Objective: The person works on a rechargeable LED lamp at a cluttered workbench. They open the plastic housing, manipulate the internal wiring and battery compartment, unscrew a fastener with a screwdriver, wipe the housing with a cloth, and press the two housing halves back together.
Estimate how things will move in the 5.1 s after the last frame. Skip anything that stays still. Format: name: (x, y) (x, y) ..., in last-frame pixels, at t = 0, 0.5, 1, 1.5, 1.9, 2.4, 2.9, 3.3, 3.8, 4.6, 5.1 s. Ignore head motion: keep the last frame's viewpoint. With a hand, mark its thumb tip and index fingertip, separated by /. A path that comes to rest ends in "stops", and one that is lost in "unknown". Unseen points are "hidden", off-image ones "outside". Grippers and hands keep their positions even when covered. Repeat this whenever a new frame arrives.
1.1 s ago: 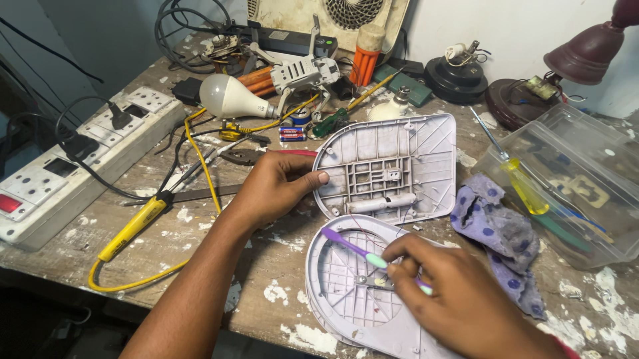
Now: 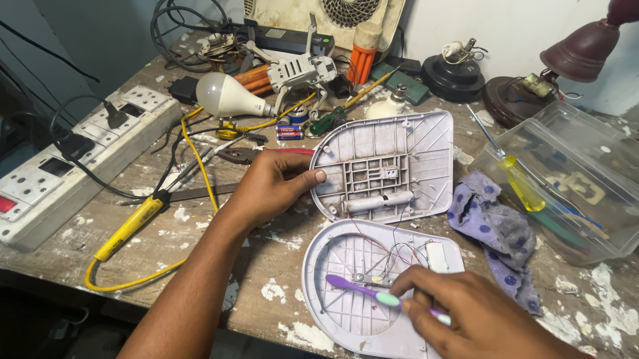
purple and mint toothbrush: (387, 298) (393, 294) (393, 323) (429, 311) (442, 305) (437, 304) (422, 333) (432, 341) (461, 296) (372, 148) (308, 119)
right hand: (409, 313)/(403, 300) (409, 313)/(403, 301) (416, 329)/(410, 324) (444, 320)/(437, 313) (463, 317)/(454, 310) (460, 314)/(452, 310) (444, 332)/(440, 337) (451, 336)/(447, 339) (474, 294)/(466, 294) (387, 155)/(378, 139) (327, 113)/(326, 95)

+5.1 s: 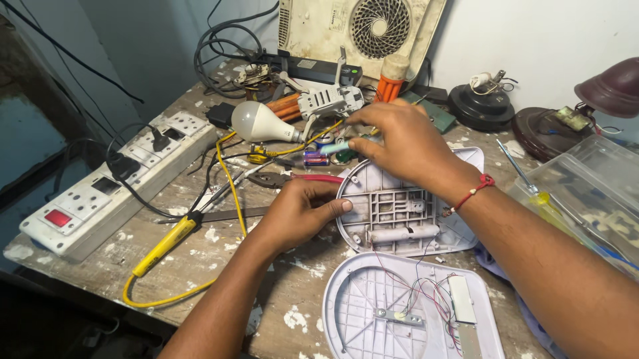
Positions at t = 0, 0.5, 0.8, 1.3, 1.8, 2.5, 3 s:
purple and mint toothbrush: (337, 148) (340, 166) stops
white housing half with battery compartment: (409, 204) (413, 201) (413, 200) (434, 229) (443, 273) (424, 303) (415, 315)
left hand: (349, 206)/(354, 199) (348, 207)/(353, 197) (344, 205)/(347, 195) (336, 241)/(341, 220) (337, 281)/(355, 257) (318, 304)/(333, 258) (331, 306)/(328, 269)
right hand: (355, 141)/(355, 124) (494, 168)/(493, 164) (485, 189)/(484, 186) (527, 249)/(519, 230) (549, 267)/(523, 273) (518, 320)/(511, 297) (506, 341)/(511, 321)

